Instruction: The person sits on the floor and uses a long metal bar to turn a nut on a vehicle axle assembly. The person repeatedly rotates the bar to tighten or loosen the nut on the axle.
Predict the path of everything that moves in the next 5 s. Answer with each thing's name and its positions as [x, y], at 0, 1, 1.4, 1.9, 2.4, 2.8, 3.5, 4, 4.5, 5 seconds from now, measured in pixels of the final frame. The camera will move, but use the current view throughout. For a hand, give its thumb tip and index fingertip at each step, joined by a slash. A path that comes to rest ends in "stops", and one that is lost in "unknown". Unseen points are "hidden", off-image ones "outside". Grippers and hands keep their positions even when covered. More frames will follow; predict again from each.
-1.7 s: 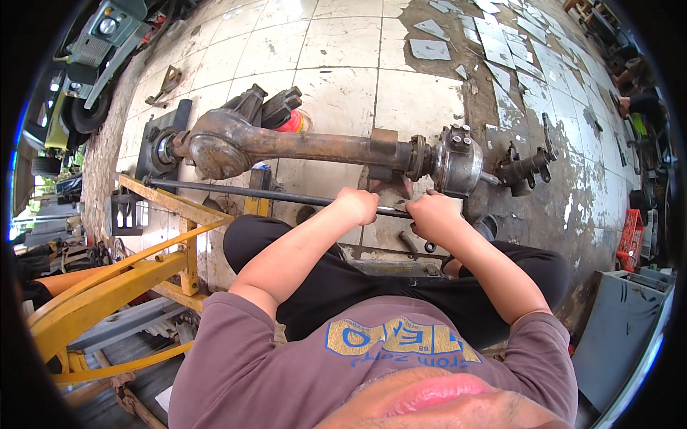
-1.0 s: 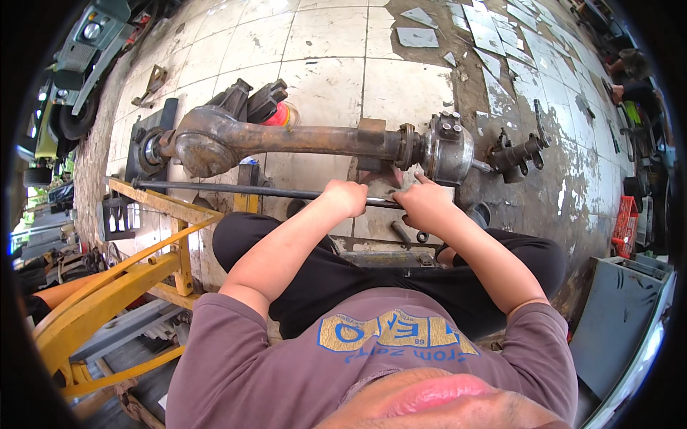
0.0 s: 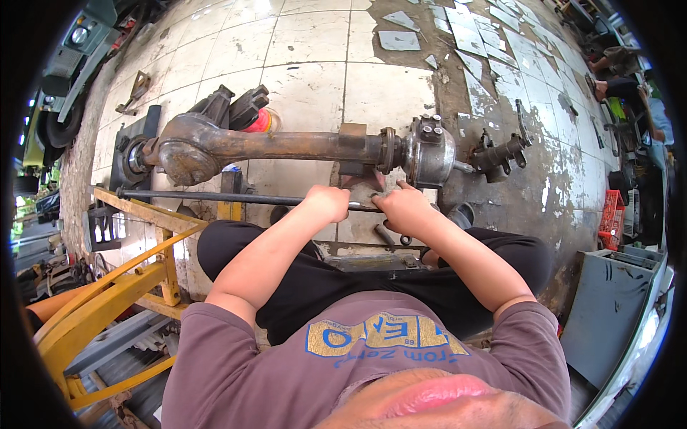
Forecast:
brown sandpaper strip: [389, 190] hidden hidden [405, 149] [386, 163] [375, 166] [375, 186] [375, 198] [377, 197] hidden
left hand: [343, 214]/[338, 202] [340, 212]/[338, 202] [344, 215]/[337, 202] [387, 187]/[383, 172] [367, 170]/[364, 157] [373, 184]/[366, 169] [337, 220]/[328, 207] stops
right hand: [393, 219]/[385, 209] [391, 219]/[387, 208] [390, 216]/[393, 210] [410, 135]/[393, 134] [412, 164]/[400, 153] [387, 181]/[375, 166] [384, 216]/[375, 203] [377, 214]/[386, 215] [378, 212]/[384, 212] [383, 211]/[392, 213]

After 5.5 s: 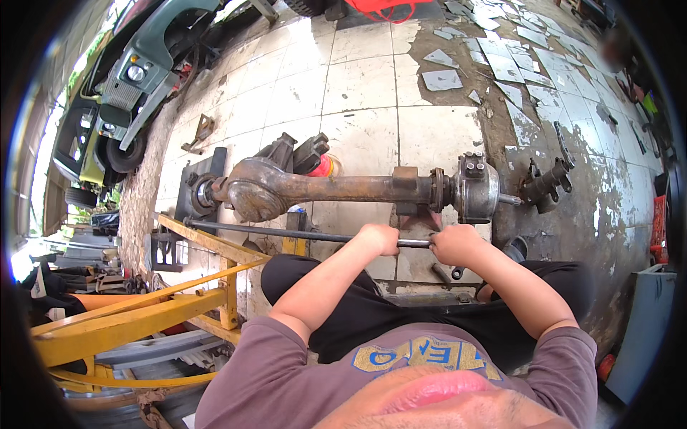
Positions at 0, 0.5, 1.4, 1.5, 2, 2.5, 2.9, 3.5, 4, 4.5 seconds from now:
right hand: [433, 250]/[441, 251] [438, 250]/[447, 252] [447, 255]/[449, 256] [446, 255]/[450, 254] [444, 253]/[449, 253] [448, 249]/[451, 248] [449, 249]/[452, 249] [452, 248]/[454, 248] [444, 248]/[451, 247] [446, 246]/[450, 247]

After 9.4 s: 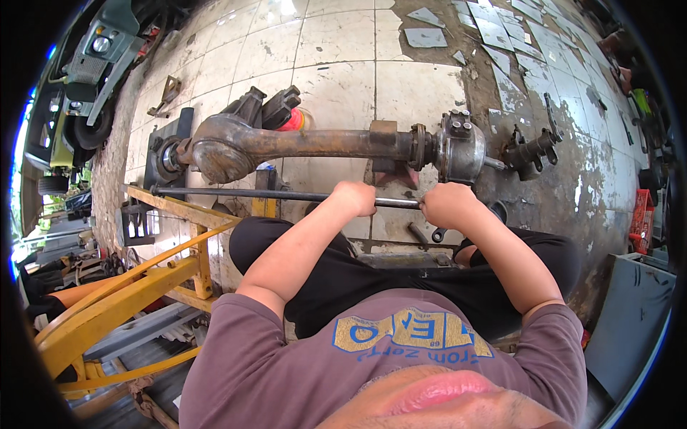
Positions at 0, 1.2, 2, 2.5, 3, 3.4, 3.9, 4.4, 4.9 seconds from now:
right hand: [433, 209]/[438, 211] [429, 207]/[432, 209] [430, 206]/[437, 210] [433, 207]/[439, 209] [431, 206]/[437, 208] [434, 207]/[438, 209] [426, 206]/[431, 208] [428, 201]/[432, 200] [427, 186]/[424, 186]

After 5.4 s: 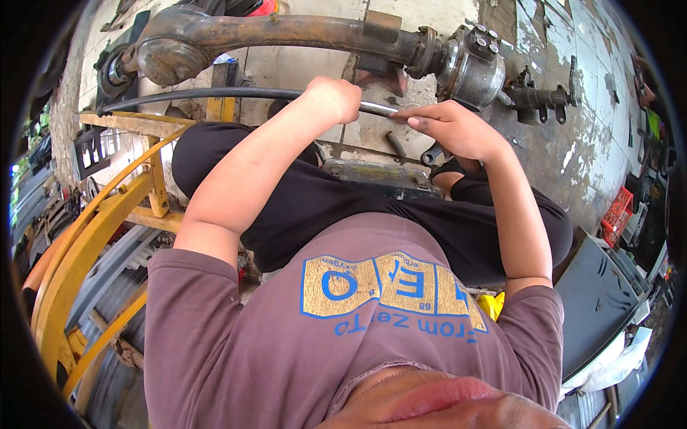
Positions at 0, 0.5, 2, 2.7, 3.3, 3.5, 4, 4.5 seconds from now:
long dark metal bar: [274, 93] [251, 90] [251, 90] [251, 90] [251, 90] [251, 90] [251, 90] [246, 84]
brown sandpaper strip: [403, 116] [430, 53] [448, 68] [396, 112] [412, 127] [410, 150] [399, 133] [389, 105]
left hand: [351, 117]/[343, 102] [401, 91]/[395, 66] [388, 109]/[380, 98] [353, 100]/[362, 99] [384, 114]/[393, 115] [387, 131]/[399, 128] [374, 129]/[383, 114] [327, 104]/[336, 63]
right hand: [415, 122]/[403, 110] [438, 71]/[429, 57] [489, 56]/[470, 44] [398, 147]/[379, 114] [411, 143]/[408, 95] [414, 154]/[407, 110] [398, 139]/[393, 106] [393, 133]/[388, 108]

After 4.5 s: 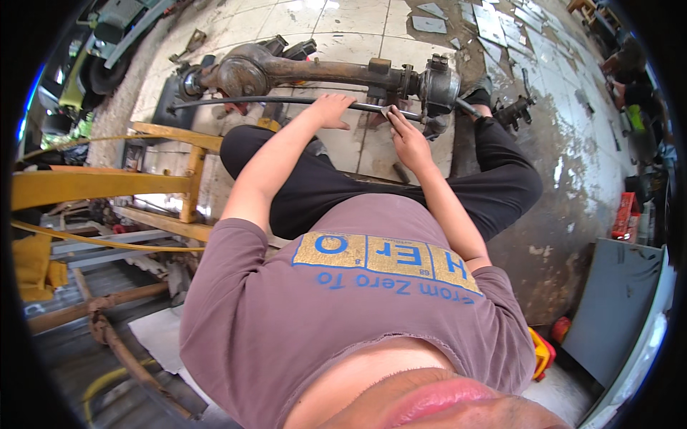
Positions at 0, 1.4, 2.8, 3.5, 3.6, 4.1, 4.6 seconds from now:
brown sandpaper strip: [389, 112] [402, 112] stops
left hand: [348, 127]/[355, 98] [364, 122]/[366, 111] [361, 116]/[362, 108] stops
right hand: [393, 132]/[388, 115] [403, 129]/[399, 110] [403, 131]/[399, 112] [408, 128]/[401, 114] stops

